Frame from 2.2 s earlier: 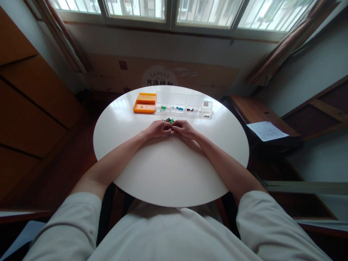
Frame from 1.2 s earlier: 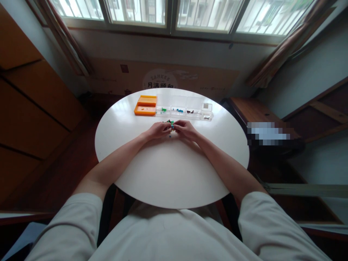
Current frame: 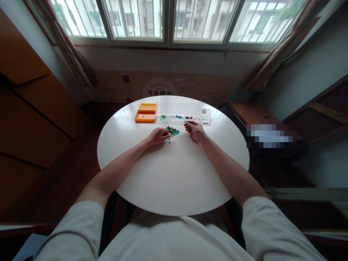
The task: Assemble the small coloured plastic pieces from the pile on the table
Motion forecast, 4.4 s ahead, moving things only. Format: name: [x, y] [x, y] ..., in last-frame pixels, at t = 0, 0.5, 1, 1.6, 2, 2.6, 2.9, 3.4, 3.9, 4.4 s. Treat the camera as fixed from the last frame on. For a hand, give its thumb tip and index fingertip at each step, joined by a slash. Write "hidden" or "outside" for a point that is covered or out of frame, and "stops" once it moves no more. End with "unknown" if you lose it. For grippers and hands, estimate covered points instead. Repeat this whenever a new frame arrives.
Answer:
small blue plastic piece: [185, 123] [181, 118] [179, 116] hidden hidden hidden hidden hidden hidden hidden
right hand: [184, 123]/[186, 123] [181, 118]/[183, 117] [181, 114]/[182, 112] [180, 129]/[176, 128] [179, 129]/[177, 130] [173, 130]/[172, 130] [171, 132]/[172, 131] stops

